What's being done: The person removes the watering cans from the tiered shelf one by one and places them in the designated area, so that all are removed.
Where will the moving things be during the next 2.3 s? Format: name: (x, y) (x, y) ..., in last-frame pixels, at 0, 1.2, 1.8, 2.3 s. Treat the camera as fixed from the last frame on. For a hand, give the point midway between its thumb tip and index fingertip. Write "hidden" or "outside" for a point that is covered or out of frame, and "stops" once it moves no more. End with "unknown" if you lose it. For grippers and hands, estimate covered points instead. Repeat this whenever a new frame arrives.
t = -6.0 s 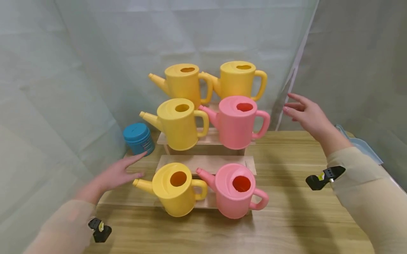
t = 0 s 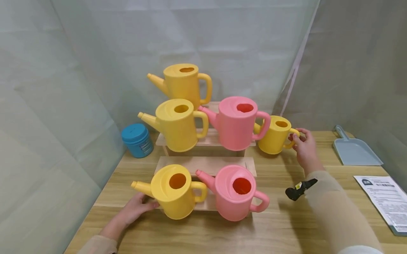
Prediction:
right hand: (289, 131) (286, 135) (294, 121) (274, 89)

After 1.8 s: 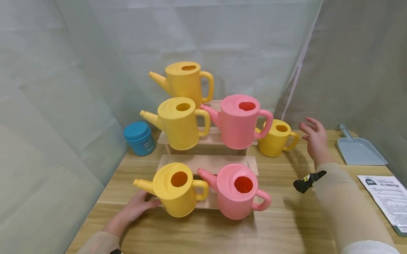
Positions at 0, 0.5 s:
right hand: (297, 120) (277, 87)

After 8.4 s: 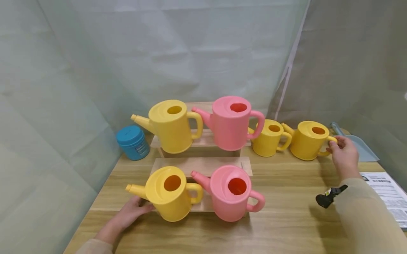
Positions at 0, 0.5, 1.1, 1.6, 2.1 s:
right hand: (327, 139) (327, 137) (329, 134) (320, 112) (279, 111)

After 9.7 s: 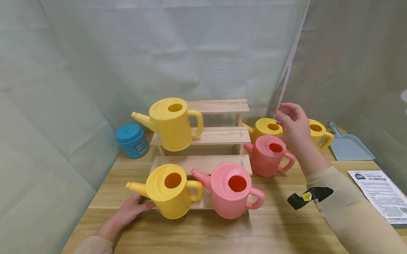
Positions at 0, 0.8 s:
right hand: (272, 108) (202, 107)

